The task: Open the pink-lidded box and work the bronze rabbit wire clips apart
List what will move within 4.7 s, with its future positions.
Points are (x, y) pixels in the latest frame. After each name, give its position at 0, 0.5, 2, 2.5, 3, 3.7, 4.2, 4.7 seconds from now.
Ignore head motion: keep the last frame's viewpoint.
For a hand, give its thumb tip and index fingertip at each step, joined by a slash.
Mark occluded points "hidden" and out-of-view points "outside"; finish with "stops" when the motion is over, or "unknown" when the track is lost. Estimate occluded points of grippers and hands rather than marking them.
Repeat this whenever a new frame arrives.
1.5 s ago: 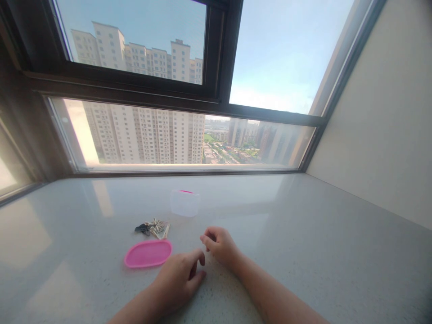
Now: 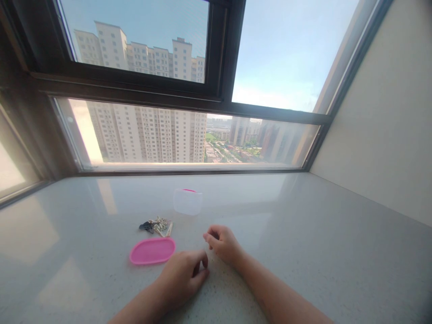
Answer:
clear plastic box with pink handle: (188, 202) (188, 202) (188, 202) (188, 202) (188, 202) (186, 202) (203, 209) (212, 215)
right hand: (205, 235)/(209, 244) (205, 236)/(208, 244) (205, 236)/(207, 245) (205, 235)/(208, 243) (204, 213)/(213, 199) (188, 213)/(201, 191) (210, 219)/(220, 196) (220, 233)/(231, 200)

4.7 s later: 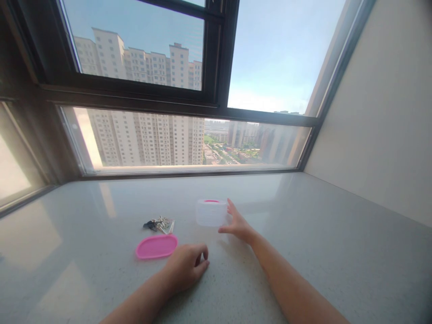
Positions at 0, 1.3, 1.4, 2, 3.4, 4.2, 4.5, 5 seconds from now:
left hand: (206, 264)/(206, 262) (152, 210)/(151, 209) (151, 211)/(150, 209) (162, 223)/(165, 216) (191, 234)/(191, 239) (171, 227)/(177, 231) (169, 225)/(177, 219) (174, 222)/(173, 224)
right hand: (219, 230)/(228, 199) (185, 304)/(172, 263) (184, 304)/(171, 260) (182, 303)/(168, 259) (195, 234)/(195, 238) (193, 241)/(197, 245) (194, 241)/(197, 244) (193, 243)/(198, 238)

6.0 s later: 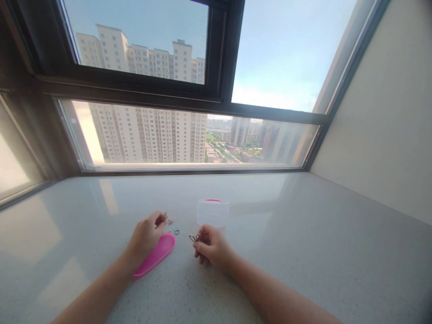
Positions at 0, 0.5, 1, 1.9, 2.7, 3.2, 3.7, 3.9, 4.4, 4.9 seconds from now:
bronze rabbit wire clip: (196, 239) (195, 238) (202, 235) (204, 232) (198, 233) (200, 237) (198, 237) (198, 234) stops
bronze rabbit wire clip: (165, 220) (167, 213) (186, 226) (188, 238) (190, 236) (190, 239) (189, 237) stops
left hand: (167, 220)/(167, 223) (172, 213)/(170, 218) (190, 226)/(187, 231) (191, 249)/(192, 230) (196, 244)/(193, 247) (197, 251)/(196, 253) (194, 245)/(191, 249) (195, 241)/(191, 248) (194, 240)/(191, 243) (196, 243)/(192, 244)
right hand: (193, 246)/(199, 240) (194, 241)/(198, 238) (196, 245)/(197, 239) (197, 245)/(197, 238) (196, 243)/(195, 238) (200, 252)/(196, 246) (198, 250)/(195, 244) (199, 246)/(195, 242) stops

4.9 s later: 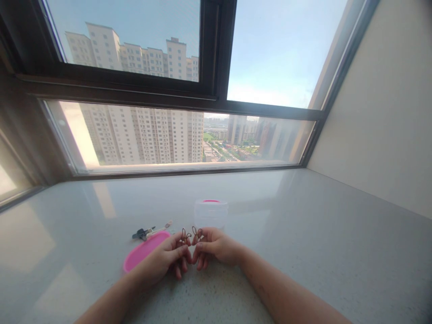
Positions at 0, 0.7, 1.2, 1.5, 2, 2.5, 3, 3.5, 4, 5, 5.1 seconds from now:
bronze rabbit wire clip: (185, 238) (185, 240) (185, 241) (186, 243) (187, 245) (187, 248) (186, 247) (187, 241) stops
left hand: (194, 247)/(190, 248) (195, 251)/(191, 251) (194, 252)/(191, 252) (195, 253)/(191, 254) (195, 257)/(192, 257) (195, 257)/(192, 258) (196, 257)/(192, 258) (195, 256)/(194, 256) stops
right hand: (196, 248)/(193, 245) (197, 252)/(195, 246) (196, 253)/(193, 248) (196, 254)/(193, 249) (196, 255)/(194, 252) (195, 258)/(195, 252) (196, 259)/(197, 252) (196, 259)/(192, 253) (197, 253)/(194, 253) stops

